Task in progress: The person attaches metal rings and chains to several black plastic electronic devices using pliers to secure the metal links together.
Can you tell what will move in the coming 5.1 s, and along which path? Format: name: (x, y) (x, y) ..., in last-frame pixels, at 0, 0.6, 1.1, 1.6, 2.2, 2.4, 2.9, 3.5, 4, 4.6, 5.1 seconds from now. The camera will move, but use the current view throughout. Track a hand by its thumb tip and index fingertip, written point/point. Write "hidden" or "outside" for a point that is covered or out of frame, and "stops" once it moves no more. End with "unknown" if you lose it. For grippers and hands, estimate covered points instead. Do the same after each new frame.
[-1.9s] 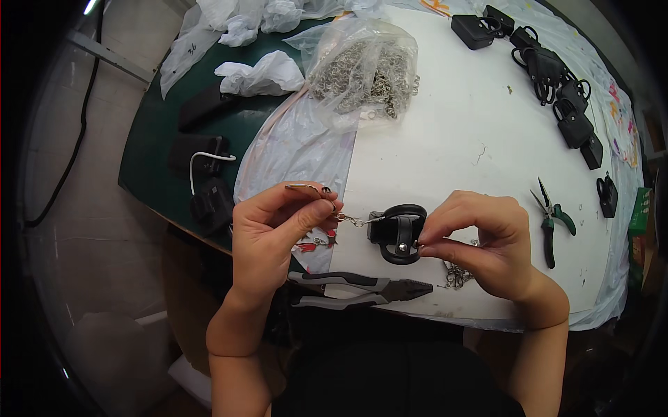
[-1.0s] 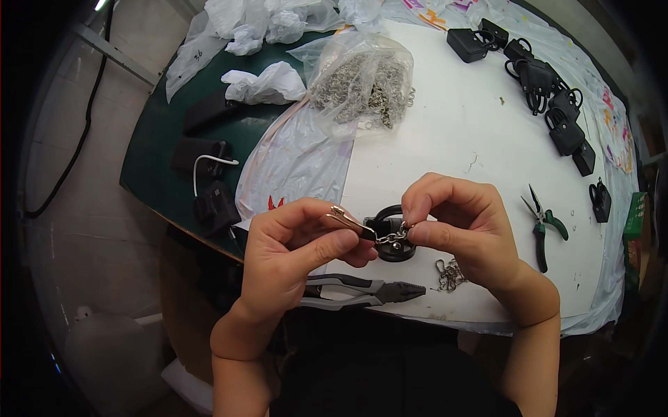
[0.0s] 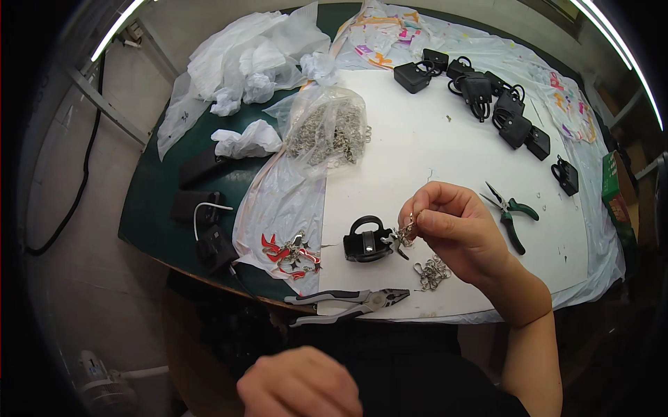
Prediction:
black miniature handbag: (367, 242) (366, 250) (366, 250) (368, 264) (371, 265) (373, 262) (368, 261) (368, 259) (356, 232) (372, 233) (391, 244)
grey-handled pliers: (353, 302) (353, 302) (353, 302) (353, 302) (353, 302) (353, 302) (353, 302) (353, 302) (353, 302) (354, 307) (318, 303)
red shoe charm with chain: (400, 237) (374, 285) hidden hidden hidden hidden hidden hidden hidden hidden hidden
small metal ring: (412, 217) (387, 245) (393, 251) (377, 244) (378, 248) (376, 246) (378, 242) (375, 243) (375, 248) (387, 256) (407, 274)
left hand: outside (359, 256)/(355, 249) (361, 239)/(368, 222) (369, 251)/(369, 232) (356, 255)/(367, 232) (352, 256)/(369, 233) (358, 253)/(360, 235) (356, 254)/(364, 235) (358, 253)/(366, 241) (351, 332)/(339, 312) (318, 322)/(296, 311)
right hand: (422, 223)/(412, 215) (392, 247)/(391, 242) (398, 255)/(398, 249) (381, 245)/(380, 240) (381, 256)/(379, 245) (379, 254)/(382, 246) (383, 244)/(376, 236) (380, 253)/(376, 241) (379, 254)/(382, 243) (392, 257)/(394, 246) (410, 269)/(414, 260)

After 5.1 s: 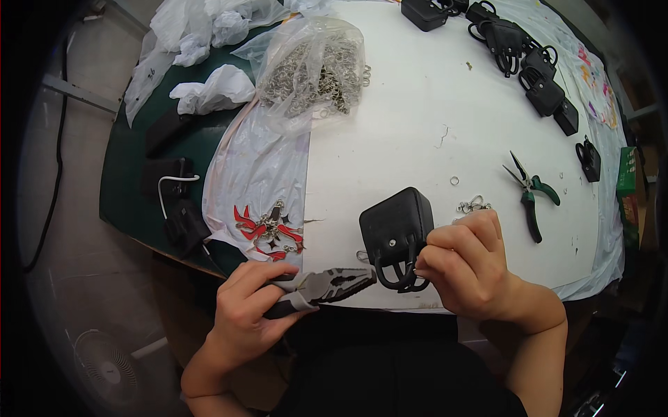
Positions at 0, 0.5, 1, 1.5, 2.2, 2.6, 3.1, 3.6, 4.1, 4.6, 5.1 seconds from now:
black miniature handbag: (397, 229) (383, 250) (382, 243) (375, 238) (363, 240) (363, 242) (367, 251) (367, 266) (370, 227) (369, 233) (368, 241)
grey-handled pliers: (305, 290) (311, 290) (299, 274) (294, 271) (289, 274) (288, 273) (289, 280) (292, 292) (292, 269) stops
green-handled needle-nose pliers: (531, 189) (531, 189) (530, 191) (493, 251) (458, 283) (461, 282) (466, 279) (470, 284) (461, 262) (465, 266) (464, 271)
red shoe charm with chain: hidden hidden (415, 264) (413, 261) (411, 264) (409, 264) (412, 272) (413, 256) (413, 242) (414, 250) (411, 258)
small metal ring: (414, 270) (403, 290) (388, 275) (384, 273) (382, 279) (383, 277) (382, 285) (386, 303) (381, 259) (387, 265) (386, 270)
left hand: (305, 311)/(280, 301) (302, 310)/(279, 290) (280, 287)/(279, 256) (281, 277)/(281, 248) (268, 274)/(272, 242) (266, 275)/(271, 237) (265, 278)/(270, 249) (286, 296)/(279, 269) (277, 277)/(275, 249) (268, 280)/(260, 270) (262, 280)/(253, 269)
right hand: (418, 262)/(425, 254) (408, 288)/(414, 277) (508, 215)/(530, 174) (495, 271)/(502, 225) (457, 319)/(466, 260) (459, 316)/(468, 258) (466, 314)/(479, 248) (468, 312)/(481, 245) (462, 295)/(484, 232) (462, 300)/(484, 239) (462, 304)/(477, 243)

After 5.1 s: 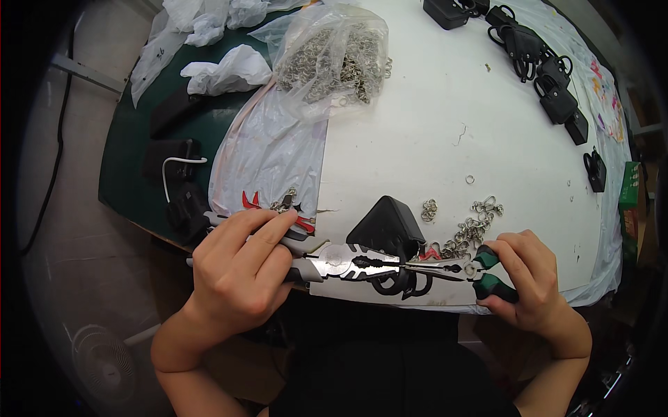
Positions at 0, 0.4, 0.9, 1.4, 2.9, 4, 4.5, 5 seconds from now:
black miniature handbag: (386, 235) (381, 239) (374, 244) (368, 253) (371, 254) (404, 280) (397, 271) (381, 263)
grey-handled pliers: (308, 260) (310, 265) (309, 270) (310, 274) (314, 271) (338, 268) stops
green-handled needle-nose pliers: (476, 270) (474, 272) (475, 276) (469, 277) (467, 281) (504, 278) (542, 178) (542, 178)
red shoe charm with chain: (429, 253) (423, 260) hidden hidden hidden (448, 288) (386, 218) (367, 247)
small metal ring: (403, 265) (401, 270) (399, 277) (397, 288) (398, 285) (433, 260) hidden hidden
left hand: (272, 270)/(265, 258) (280, 267)/(269, 258) (279, 269)/(268, 262) (274, 274)/(274, 265) (275, 273)/(278, 260) (417, 306)/(416, 247) (402, 305)/(402, 247) (383, 289)/(366, 246)
right hand: (472, 302)/(491, 243) (475, 303)/(486, 245) (481, 309)/(493, 249) (476, 303)/(483, 248) (473, 307)/(482, 253) (499, 306)/(512, 255) (498, 218)/(517, 174) (428, 251)/(415, 214)

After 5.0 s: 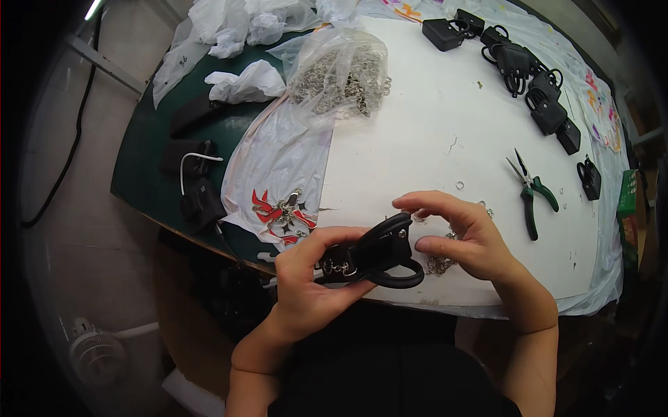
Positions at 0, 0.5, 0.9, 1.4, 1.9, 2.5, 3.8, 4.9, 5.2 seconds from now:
black miniature handbag: (374, 253) (316, 283) (206, 300) hidden hidden hidden hidden hidden hidden
black miniature handbag: (441, 34) (441, 34) (441, 34) (441, 34) (453, 37) (447, 130) (457, 137) stops
red shoe charm with chain: (360, 236) (340, 262) (244, 284) hidden hidden hidden hidden hidden hidden
small metal ring: (459, 186) (459, 186) (465, 186) (466, 198) (501, 188) (510, 179) (505, 189) (492, 200) (487, 201)
left hand: (375, 280)/(360, 236) (312, 315)/(301, 246) (216, 323)/(200, 283) (181, 252)/(167, 236) (455, 58)/(440, 19) (420, 163)/(427, 107) (411, 208)/(408, 200) (466, 182)/(469, 175) (468, 190)/(471, 183)
right hand: (417, 243)/(405, 209) (466, 189)/(465, 176) (467, 186)/(469, 181) (465, 197)/(464, 194) (492, 192)/(486, 181) (502, 190)/(499, 182) (495, 196)/(491, 188) (482, 206)/(477, 201) (478, 208)/(473, 203)

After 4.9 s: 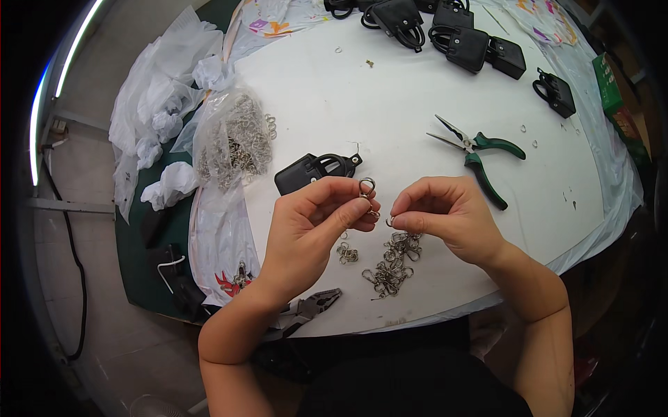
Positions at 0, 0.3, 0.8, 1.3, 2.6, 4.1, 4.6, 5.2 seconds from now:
black miniature handbag: (308, 173) (308, 173) (314, 182) (337, 236) (321, 287) (303, 306) (274, 315) (265, 320)
grey-handled pliers: (303, 312) (303, 312) (303, 312) (303, 312) (298, 310) (273, 313) (273, 317) (267, 320)
green-handled needle-nose pliers: (475, 149) (475, 149) (475, 149) (475, 149) (475, 149) (492, 142) (400, 300) (396, 316)
metal clasp with short chain: (368, 198) (376, 208) (429, 190) (408, 238) hidden (364, 294) hidden hidden
small metal ring: (390, 221) (385, 224) (402, 196) (381, 255) (377, 260) (341, 301) (332, 310) (331, 316)
left hand: (363, 205)/(369, 192) (367, 214)/(373, 201) (322, 211)/(303, 148) (376, 270)/(329, 192) (304, 328)/(285, 321) (262, 323)/(252, 297) (273, 326)/(253, 300) (257, 322)/(240, 297)
right hand: (397, 220)/(392, 215) (392, 225)/(387, 220) (408, 201)/(406, 193) (387, 255)/(387, 247) (380, 261)/(379, 259) (495, 154)/(500, 124) (418, 311)/(420, 257) (412, 338)/(413, 279)

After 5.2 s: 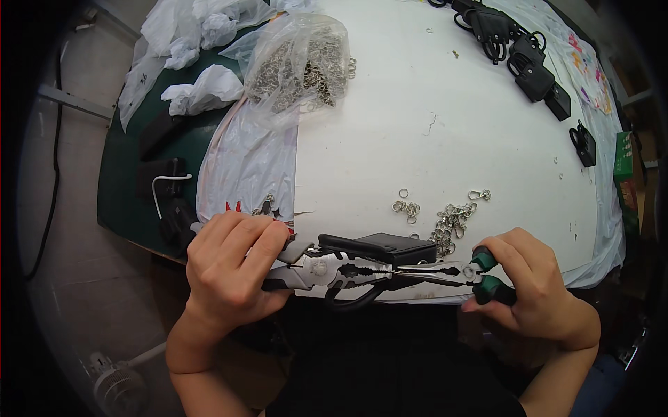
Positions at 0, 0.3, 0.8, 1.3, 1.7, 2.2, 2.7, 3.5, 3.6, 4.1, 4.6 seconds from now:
black miniature handbag: (380, 253) (382, 256) (397, 264) (364, 210) (345, 211) stops
grey-handled pliers: (303, 268) (305, 268) (339, 279) stops
green-handled needle-nose pliers: (476, 274) (476, 270) (487, 265) (534, 176) stops
red shoe charm with chain: hidden hidden hidden hidden (273, 226) (263, 208) (312, 240) (335, 245) (328, 239) (313, 262) (327, 251)
small metal ring: (395, 271) (396, 269) (414, 275) hidden hidden hidden hidden hidden hidden hidden hidden
small metal ring: (403, 193) (403, 193) (403, 193) (403, 193) (398, 190) (408, 180) (331, 242) (327, 225) (331, 226) (337, 236) (340, 231)
left hand: (279, 270)/(281, 231) (287, 271)/(285, 234) (345, 298)/(339, 263) (345, 237)/(352, 191) (275, 218)/(259, 200) (266, 208)/(262, 198) (309, 254)/(304, 238) (334, 253)/(330, 240) (335, 255)/(328, 234) (300, 269)/(298, 236) (325, 284)/(307, 248)
right hand: (460, 307)/(483, 246) (462, 299)/(486, 240) (477, 292)/(496, 238) (527, 190)/(543, 161) (406, 200)/(405, 188) (418, 186)/(423, 183) (349, 249)/(352, 235) (344, 223)/(342, 216) (347, 226)/(345, 218) (351, 227)/(341, 226) (348, 228)/(346, 228)

